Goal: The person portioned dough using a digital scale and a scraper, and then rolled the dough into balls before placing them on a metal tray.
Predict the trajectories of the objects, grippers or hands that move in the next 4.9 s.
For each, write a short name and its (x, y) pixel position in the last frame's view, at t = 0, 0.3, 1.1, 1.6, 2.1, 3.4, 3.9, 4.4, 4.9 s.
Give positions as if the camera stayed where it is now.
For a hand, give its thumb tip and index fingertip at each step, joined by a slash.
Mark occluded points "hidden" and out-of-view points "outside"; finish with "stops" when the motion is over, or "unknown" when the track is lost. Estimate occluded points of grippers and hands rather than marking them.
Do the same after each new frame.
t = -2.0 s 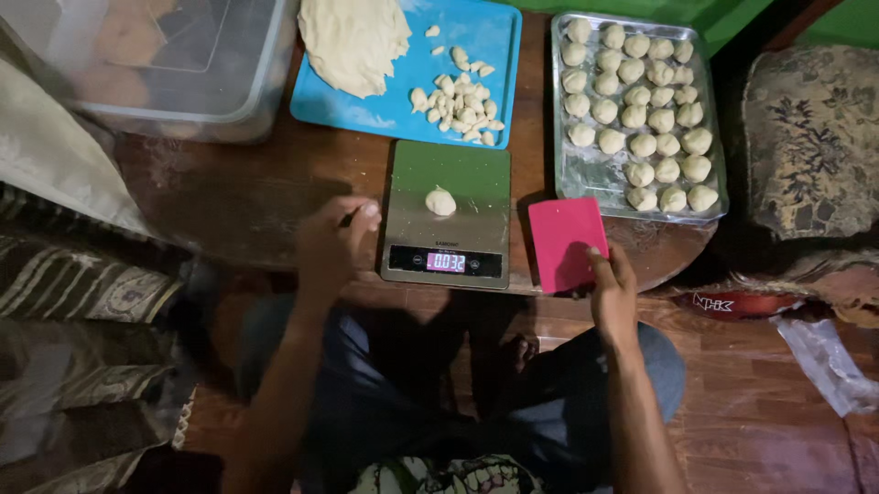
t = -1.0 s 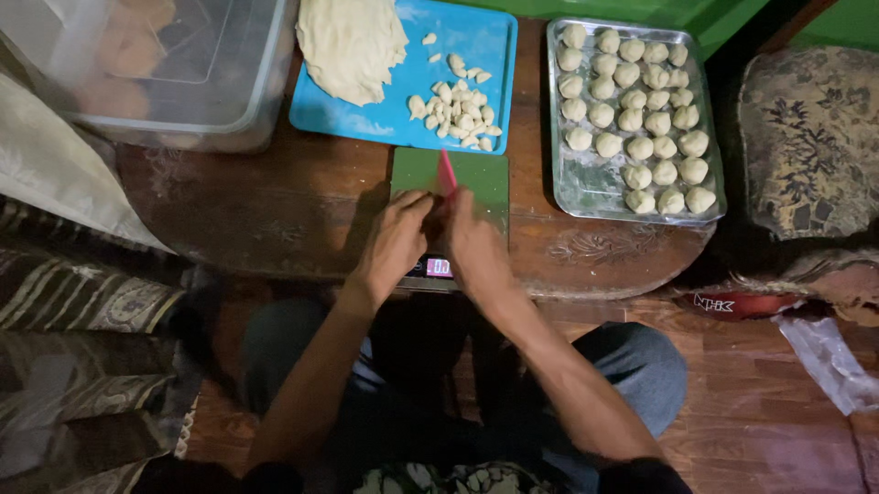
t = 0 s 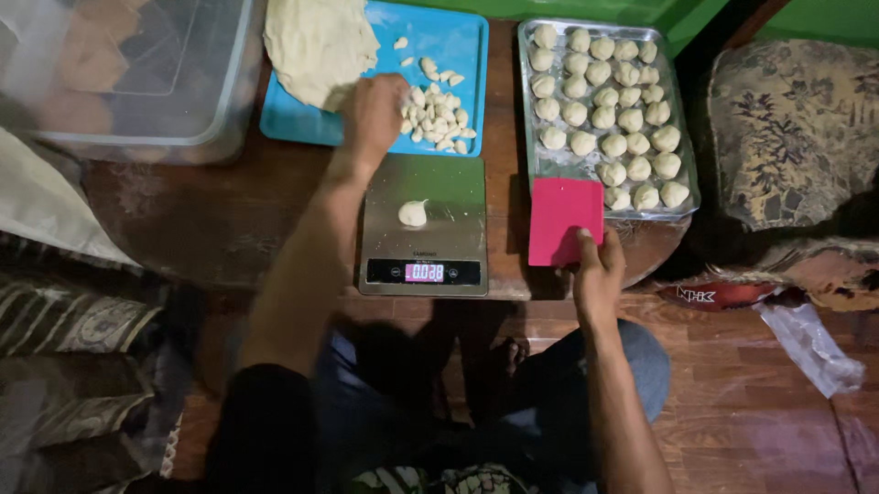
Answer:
pink plastic dough scraper: (566, 221) (560, 236) (532, 254) (533, 259) (438, 205) (546, 248) stops
small dough ball: (413, 213) (413, 213) (424, 221) (407, 214) (404, 213) hidden hidden (547, 212) (580, 169)
left hand: (379, 107)/(410, 111) (364, 127)/(367, 133) (424, 235)/(429, 212) (414, 239)/(413, 205) (406, 231)/(406, 205) (533, 289)/(534, 235) (519, 248)/(518, 189) (485, 193)/(477, 148) (440, 238)/(448, 211)
right hand: (586, 240)/(582, 244) (583, 251)/(578, 251) (559, 263)/(567, 254) (558, 269)/(551, 287) (451, 207)/(457, 218) (545, 234)/(519, 220) (530, 255)/(502, 238) (539, 229)/(546, 211) (602, 200)/(588, 182)

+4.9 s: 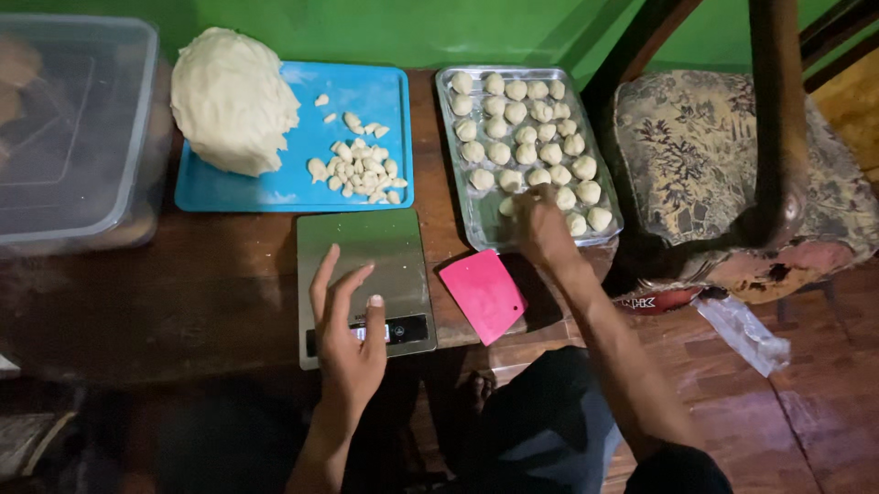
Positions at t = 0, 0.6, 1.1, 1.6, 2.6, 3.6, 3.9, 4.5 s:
small dough ball: hidden hidden hidden hidden (321, 171) (375, 248) (360, 267) hidden
left hand: (370, 307)/(375, 278) (383, 313)/(387, 305) (354, 328)/(356, 318) (225, 134)/(221, 99) (236, 104)/(229, 90) (362, 276)/(373, 236) (353, 251)/(322, 218) (339, 245)/(306, 185)
right hand: (533, 233)/(518, 218) (352, 490)/outside (447, 455)/(438, 421) (267, 188)/(243, 140) (305, 175)/(308, 164) (390, 207)/(358, 210) (342, 250)/(325, 238) (372, 235)/(332, 215)

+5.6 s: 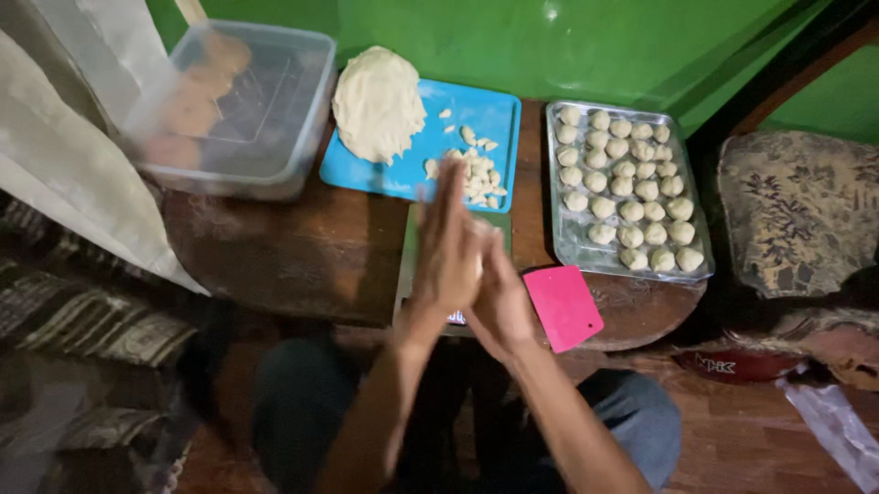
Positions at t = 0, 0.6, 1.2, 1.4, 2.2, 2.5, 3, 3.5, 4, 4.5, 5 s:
pink plastic dough scraper: (563, 306) (563, 306) (563, 306) (563, 306) (563, 306) (563, 306) (553, 314) (470, 246) (553, 307) (573, 314) (573, 314)
small dough ball: hidden (473, 266) (458, 249) (458, 249) (458, 249) (458, 249) (462, 249) (448, 248) (435, 297) (572, 359) (572, 305)
left hand: (485, 239)/(460, 175) (388, 251)/(388, 223) (419, 284)/(423, 275) (403, 290)/(411, 282) (411, 305)/(412, 297) (422, 300)/(423, 288) (466, 270)/(467, 246) (453, 265)/(458, 244) (431, 274)/(451, 294) (580, 361)/(577, 311) (563, 323)/(569, 270)
right hand: (498, 236)/(465, 215) (446, 284)/(472, 261) (501, 241)/(502, 240) (540, 272)/(529, 268) (553, 310)/(542, 310) (536, 314)/(545, 302) (554, 305)/(591, 295) (479, 227)/(484, 235) (589, 290)/(580, 284) (599, 288)/(577, 287) (565, 345)/(530, 310)

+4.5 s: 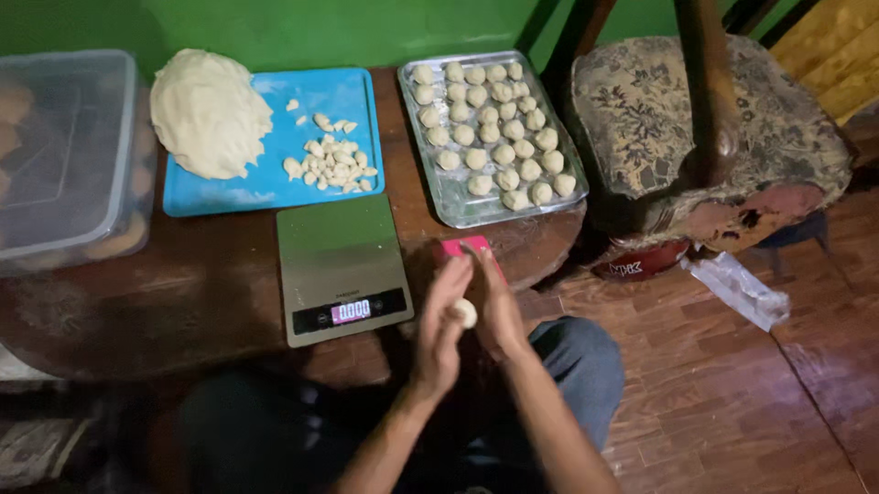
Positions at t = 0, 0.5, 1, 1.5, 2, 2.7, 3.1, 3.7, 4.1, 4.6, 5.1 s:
small dough ball: (464, 313) (458, 260) (453, 219) (450, 186) (448, 196) stops
sticky lump of dough: hidden hidden hidden hidden hidden hidden hidden (247, 160) (264, 185) (288, 221) (270, 258)
left hand: (465, 314)/(458, 265) (441, 282)/(429, 229) (380, 274)/(377, 247) (369, 290)/(372, 265) (342, 321)/(344, 314) (222, 117)/(190, 76) (240, 125)/(216, 80) (235, 118)/(205, 75) (330, 191)/(313, 160) (289, 200)/(315, 218) (251, 252)/(266, 237)
right hand: (463, 238)/(456, 241) (459, 300)/(422, 277) (477, 202)/(463, 181) (465, 198)/(467, 177) (441, 215)/(438, 223) (233, 145)/(220, 91) (253, 140)/(243, 137) (244, 170)/(252, 166) (295, 175)/(282, 176) (352, 216)/(349, 217) (362, 231)/(360, 212)

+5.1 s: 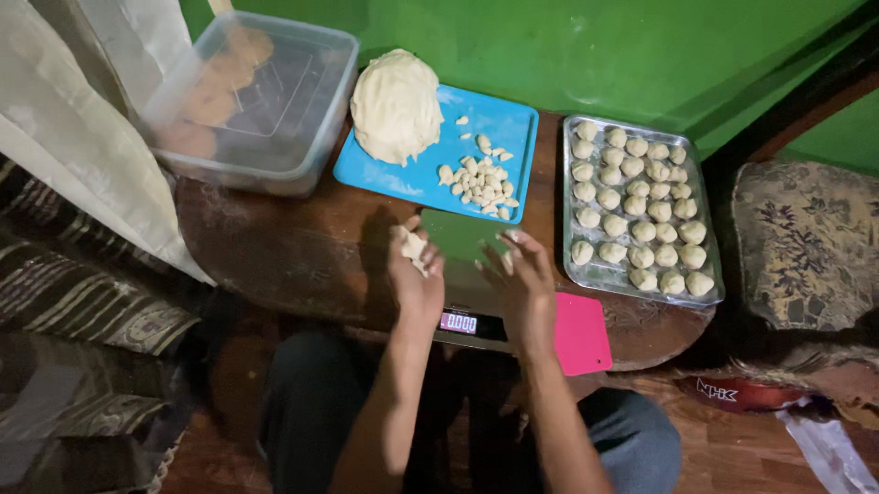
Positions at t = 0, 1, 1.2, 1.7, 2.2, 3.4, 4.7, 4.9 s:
sticky lump of dough: (413, 248) (456, 298) (444, 296) (457, 319) (421, 277) (445, 328) (441, 306) (455, 315)
left hand: (400, 237)/(417, 230) (432, 273)/(453, 281) (433, 263)/(451, 289) (421, 262)/(434, 287) (408, 262)/(423, 242) (440, 303)/(447, 292) (427, 298)/(415, 242) (453, 335)/(467, 252)
right hand: (515, 259)/(513, 240) (495, 309)/(518, 263) (456, 327)/(499, 276) (459, 347)/(474, 281) (465, 322)/(467, 311) (462, 321)/(484, 288) (448, 324)/(445, 298) (458, 307)/(443, 288)

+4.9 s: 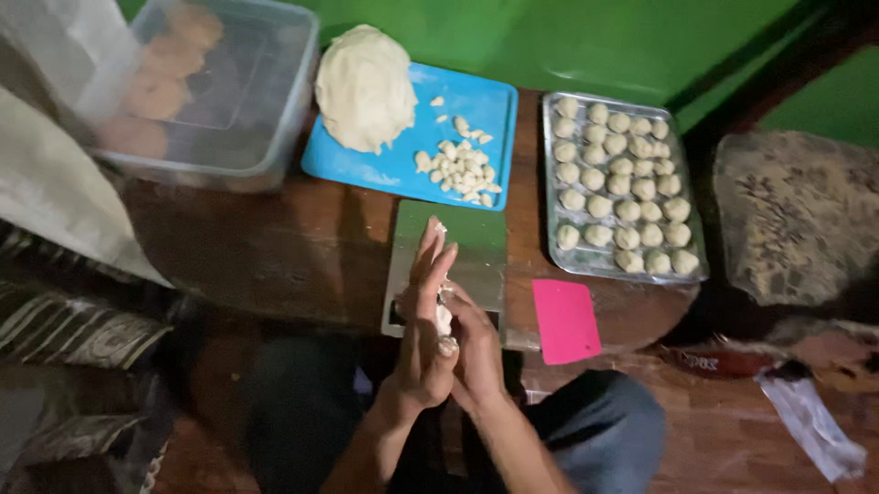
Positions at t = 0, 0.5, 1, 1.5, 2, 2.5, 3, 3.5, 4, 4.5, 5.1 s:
sticky lump of dough: (444, 318) (433, 255) (425, 204) (418, 163) (411, 229) (391, 278) (427, 313) (363, 301) hidden hidden hidden
left hand: (444, 353)/(455, 256) (356, 126)/(355, 95) (377, 137)/(384, 93) (397, 155)/(391, 125) (413, 217)/(419, 213) (348, 266)/(386, 266) (393, 286)/(424, 271) (364, 282)/(393, 293) (434, 324)/(409, 278) (492, 383)/(485, 297) (483, 359)/(476, 292)
right hand: (446, 305)/(429, 285) (395, 111)/(401, 90) (389, 133)/(380, 116) (445, 158)/(440, 161) (499, 241)/(426, 244) (487, 294)/(479, 267) (505, 336)/(465, 278) (490, 364)/(445, 318) (487, 300)/(441, 282) (476, 333)/(448, 283) (505, 336)/(452, 312)

